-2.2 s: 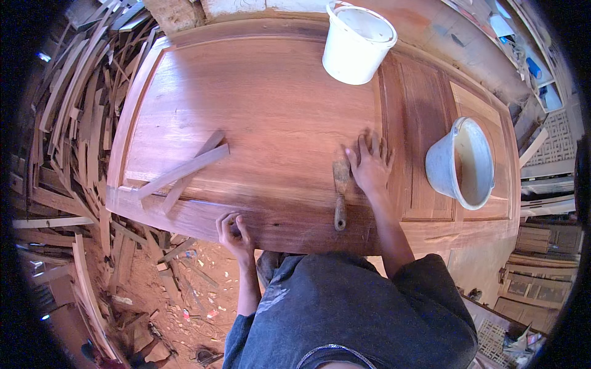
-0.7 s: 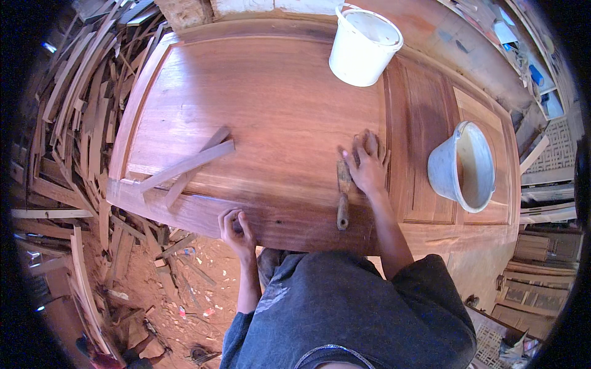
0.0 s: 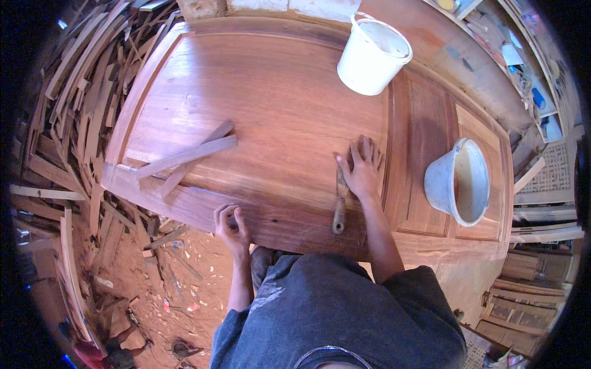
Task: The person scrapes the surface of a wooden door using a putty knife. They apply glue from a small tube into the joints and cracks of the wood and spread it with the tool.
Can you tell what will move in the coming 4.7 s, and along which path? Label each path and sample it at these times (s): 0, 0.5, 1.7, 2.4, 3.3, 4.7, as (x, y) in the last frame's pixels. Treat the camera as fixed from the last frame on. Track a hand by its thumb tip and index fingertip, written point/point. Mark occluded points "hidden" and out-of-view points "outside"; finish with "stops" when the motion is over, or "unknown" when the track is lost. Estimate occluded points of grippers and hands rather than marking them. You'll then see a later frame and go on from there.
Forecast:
right hand: (340, 159)/(355, 144) (337, 158)/(352, 144) (337, 157)/(350, 141) (340, 156)/(352, 142) (347, 156)/(358, 144) (351, 156)/(368, 140)

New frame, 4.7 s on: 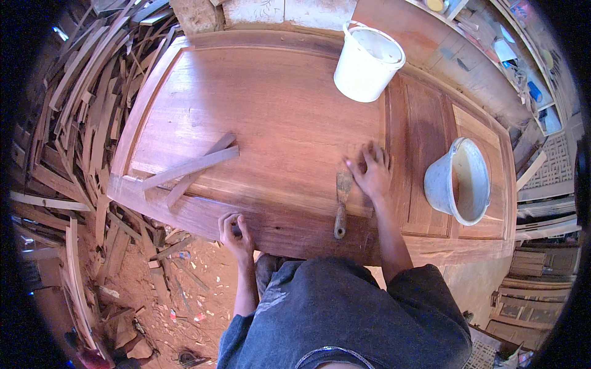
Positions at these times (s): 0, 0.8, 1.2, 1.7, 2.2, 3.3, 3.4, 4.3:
right hand: (351, 162)/(367, 146) (340, 168)/(357, 148) (329, 167)/(346, 147) unknown

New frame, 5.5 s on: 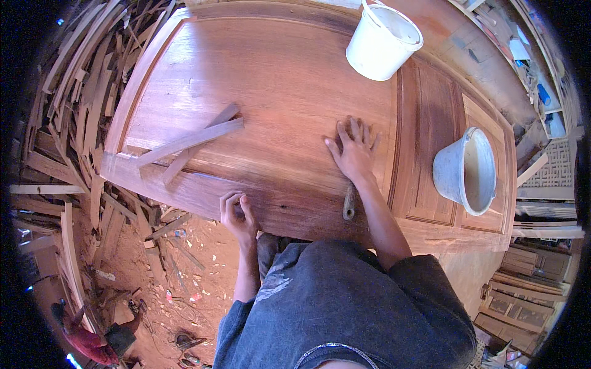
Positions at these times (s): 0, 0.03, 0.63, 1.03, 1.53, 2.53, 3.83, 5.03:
right hand: (328, 139)/(343, 122) (328, 139)/(343, 122) (328, 140)/(343, 120) (322, 137)/(338, 119) (319, 137)/(335, 119) (319, 140)/(331, 122) (309, 140)/(322, 120) (306, 140)/(320, 120)

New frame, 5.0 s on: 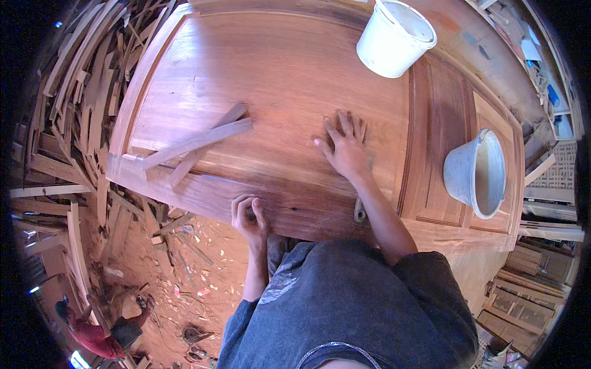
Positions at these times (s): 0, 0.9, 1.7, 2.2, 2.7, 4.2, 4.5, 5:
right hand: (316, 139)/(330, 118) (312, 139)/(324, 116) (303, 131)/(313, 109) (310, 136)/(322, 114) (307, 137)/(317, 115) (293, 131)/(308, 105) (289, 132)/(302, 107) (293, 128)/(304, 109)

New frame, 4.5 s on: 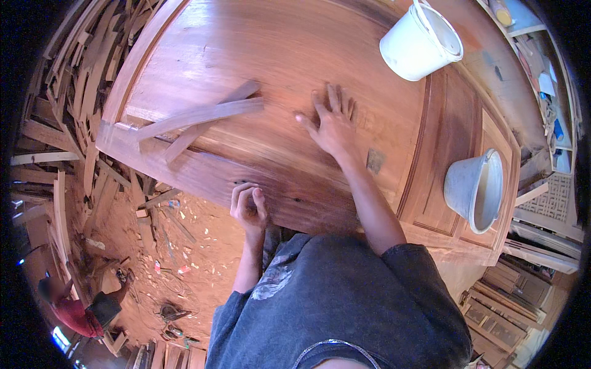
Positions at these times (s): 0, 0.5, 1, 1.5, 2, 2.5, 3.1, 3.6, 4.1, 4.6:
putty knife with wooden handle: (372, 172) (372, 172) (372, 172) (386, 186) (375, 187) (375, 187) (375, 187) (408, 177) (425, 165) (430, 151)
right hand: (301, 120)/(318, 96) (305, 116)/(320, 98) (359, 193)/(377, 172) (377, 200)/(384, 178) (384, 159)/(399, 145) (389, 161)/(404, 149) (390, 163)/(403, 148) (406, 189)/(409, 171) (430, 174)/(427, 159) (432, 158)/(432, 147)

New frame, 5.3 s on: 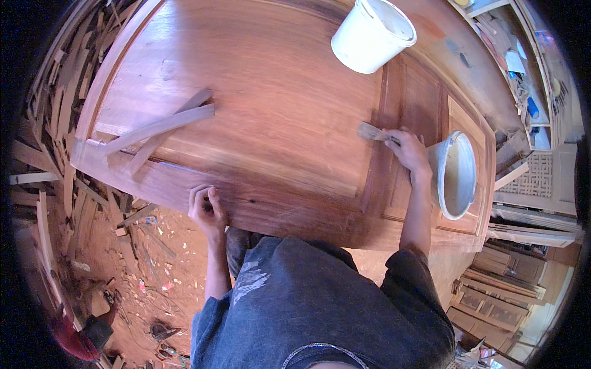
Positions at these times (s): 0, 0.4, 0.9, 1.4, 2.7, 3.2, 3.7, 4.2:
putty knife with wooden handle: (384, 137) (394, 133) (382, 123) (381, 132) (384, 120) (388, 114) (384, 116) (365, 116)
right hand: (387, 143)/(385, 135) (397, 139)/(395, 130) (387, 129)/(386, 123) (377, 130)/(383, 135) (377, 118)/(387, 124) (382, 114)/(393, 119) (380, 118)/(390, 120) (363, 118)/(372, 121)

